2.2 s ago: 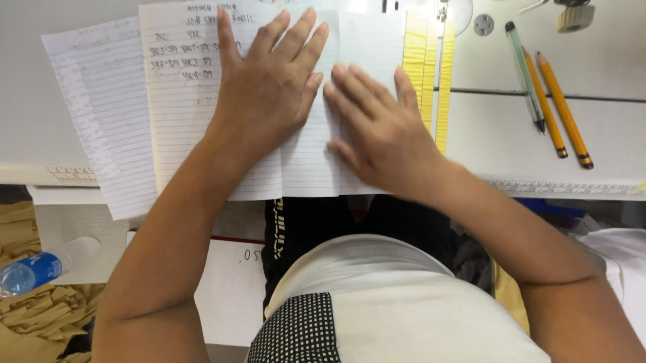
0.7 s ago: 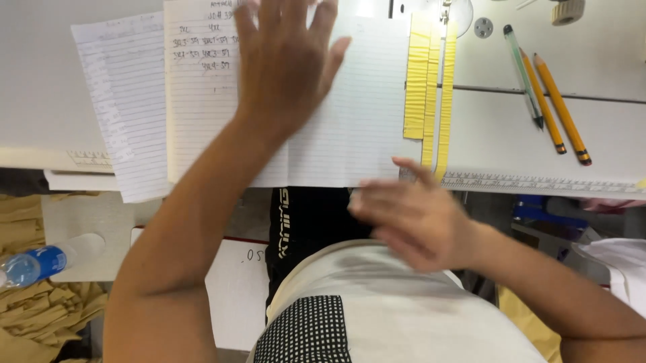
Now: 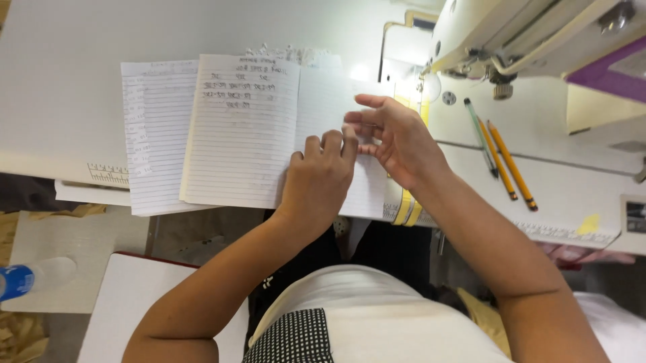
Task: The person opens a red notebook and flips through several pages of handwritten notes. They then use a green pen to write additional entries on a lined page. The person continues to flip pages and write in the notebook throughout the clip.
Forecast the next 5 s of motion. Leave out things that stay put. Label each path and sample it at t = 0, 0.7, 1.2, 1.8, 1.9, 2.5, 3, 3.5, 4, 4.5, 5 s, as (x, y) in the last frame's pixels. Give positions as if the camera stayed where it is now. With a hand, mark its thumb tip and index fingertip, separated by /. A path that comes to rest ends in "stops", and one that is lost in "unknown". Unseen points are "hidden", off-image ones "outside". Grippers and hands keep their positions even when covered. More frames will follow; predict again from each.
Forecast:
folded lined paper sheet with handwriting: (293, 139) (293, 139) (298, 135) (297, 133) (297, 133) (298, 128) (297, 132) (301, 129) (299, 138) (299, 136) (304, 139)
open spiral notebook: (230, 131) (230, 131) (230, 131) (230, 131) (230, 131) (230, 131) (230, 131) (243, 116) stops
left hand: (341, 158)/(343, 132) (335, 151)/(340, 127) (296, 150)/(314, 133) (308, 171)/(305, 141) (310, 172)/(305, 140) (314, 168)/(314, 152) (313, 173)/(320, 151) (318, 194)/(320, 150) (315, 154)/(313, 122) (310, 82)/(314, 65) (322, 65)/(340, 49)
right hand: (370, 113)/(358, 99) (371, 104)/(362, 97) (339, 117)/(315, 97) (313, 140)/(310, 106) (312, 139)/(311, 105) (312, 137)/(309, 104) (321, 127)/(312, 94) (329, 154)/(318, 128) (327, 205)/(313, 178) (347, 229)/(330, 219) (292, 218)/(273, 193)

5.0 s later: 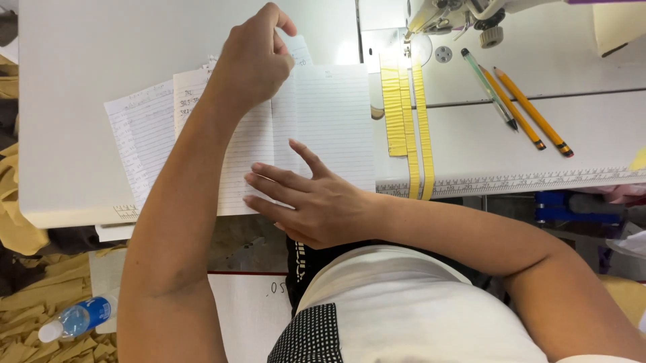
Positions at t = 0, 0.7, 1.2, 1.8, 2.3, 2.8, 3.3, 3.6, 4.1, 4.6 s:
folded lined paper sheet with handwriting: (273, 139) (284, 147) (281, 149) (275, 146) (279, 151) (277, 138) (278, 141) (272, 143) (290, 158) (293, 162)
green pen: (490, 89) (490, 89) (490, 89) (490, 89) (488, 90) (523, 170) (380, 197) (385, 180) (382, 127) (393, 98)
left hand: (274, 61)/(289, 39) (255, 71)/(270, 77) (268, 85)/(269, 77) (276, 82)/(264, 84) (334, 29)/(334, 27) (310, 118)/(290, 74) (338, 121)/(319, 90) (339, 130)/(335, 97) (354, 147)/(349, 123) (349, 147)/(342, 111)
right hand: (278, 218)/(251, 199) (315, 206)/(313, 202) (339, 205)/(341, 199) (404, 171)/(396, 156) (507, 101)/(511, 100) (461, 150)/(472, 148) (368, 199)/(352, 183) (361, 154)/(364, 168) (365, 130)/(350, 111) (349, 85)/(333, 89)

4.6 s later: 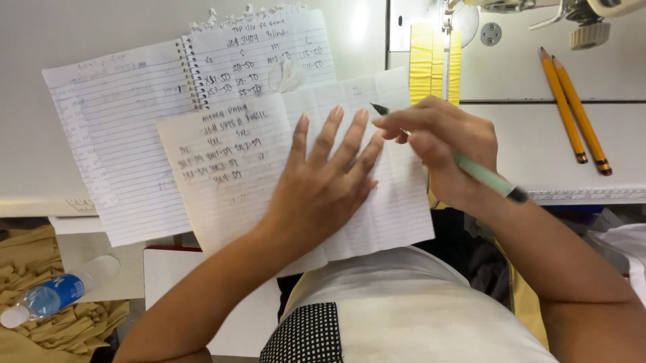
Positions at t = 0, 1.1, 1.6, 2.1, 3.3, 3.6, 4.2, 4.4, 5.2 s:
folded lined paper sheet with handwriting: (303, 179) (306, 185) (306, 187) (306, 187) (305, 189) (305, 187) (305, 186) (304, 186) (305, 193)
green pen: (451, 154) (400, 108) (406, 101) (408, 101) (413, 112) (414, 111) (418, 109) (418, 110) (437, 105)
left hand: (373, 179)/(379, 137) (382, 193)/(380, 147) stops
right hand: (410, 132)/(383, 120) (353, 117)/(351, 116) (356, 110)/(354, 112) (361, 112)/(358, 115) (367, 112)/(366, 116) (370, 109)/(368, 113) (372, 109)/(370, 115) (373, 107)/(374, 114) (379, 101)/(388, 96)

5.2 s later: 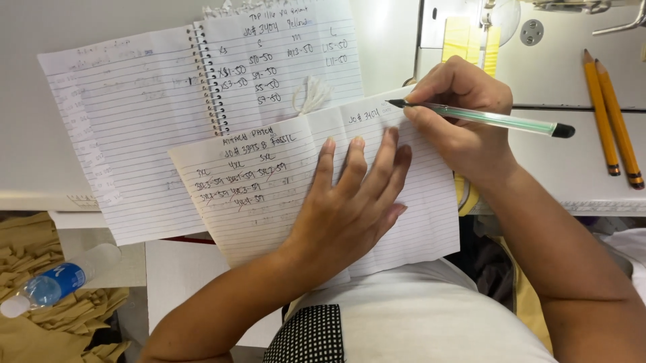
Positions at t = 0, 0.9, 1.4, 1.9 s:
right hand: (408, 105)/(418, 100) (405, 110)/(408, 117) (415, 106)/(415, 115) (418, 108)/(420, 117)

